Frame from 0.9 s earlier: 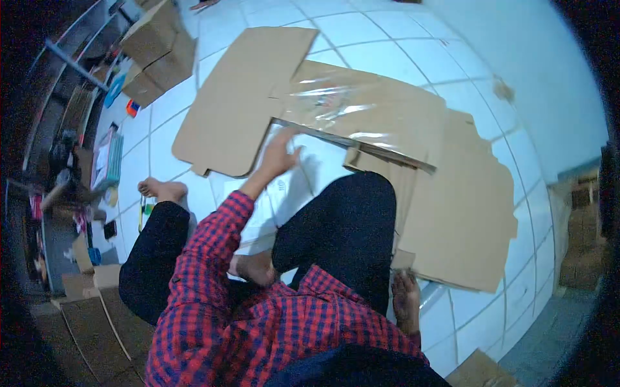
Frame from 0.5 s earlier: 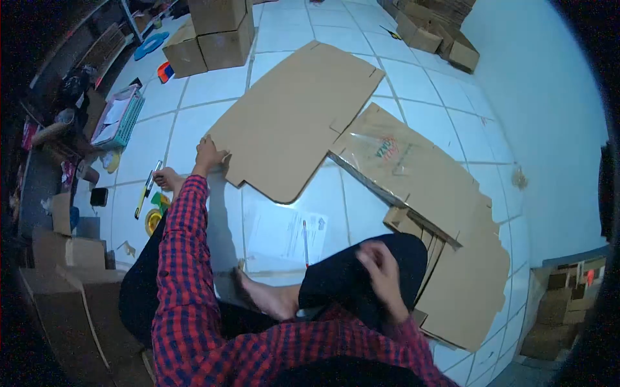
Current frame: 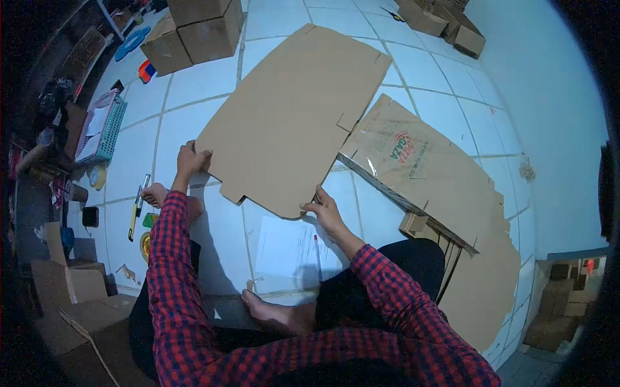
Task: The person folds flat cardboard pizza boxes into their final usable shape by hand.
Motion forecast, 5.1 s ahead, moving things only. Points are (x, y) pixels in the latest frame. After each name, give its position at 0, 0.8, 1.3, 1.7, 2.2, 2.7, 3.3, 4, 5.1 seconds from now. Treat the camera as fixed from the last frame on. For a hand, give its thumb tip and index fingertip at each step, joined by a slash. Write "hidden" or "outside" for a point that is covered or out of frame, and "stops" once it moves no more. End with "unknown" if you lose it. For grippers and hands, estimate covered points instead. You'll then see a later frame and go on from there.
flat plain brown cardboard pizza box blank: (289, 121) (271, 138) (142, 197) (421, 379) (404, 294) (416, 288) (468, 253) (470, 209) (456, 246)
left hand: (210, 153)/(194, 142) (163, 163)/(162, 148) (98, 364)/(66, 338) outside (259, 221)/(266, 192) (335, 176)/(327, 140) (374, 255)/(375, 245) (392, 200)/(381, 200) (346, 235)/(333, 237)
right hand: (302, 206)/(309, 185) (317, 218)/(314, 200) (358, 233)/(408, 206) (455, 263)/(460, 255) (460, 285)/(461, 280) (483, 276)/(486, 264) (470, 288)/(470, 281) (470, 256)/(470, 264) (458, 298)/(462, 286)

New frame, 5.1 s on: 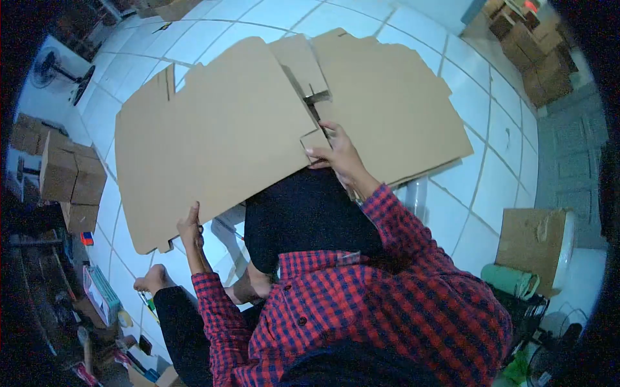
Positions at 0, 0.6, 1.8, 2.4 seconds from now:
flat plain brown cardboard pizza box blank: (237, 128) (365, 100) (390, 107) (389, 103)
left hand: (195, 202)/(195, 210) (264, 68)/(256, 77) (348, 69)/(338, 62) (333, 71)/(328, 56)
right hand: (308, 149)/(313, 134) (353, 203)/(357, 186) (355, 205)/(360, 212) (349, 150)/(346, 122)

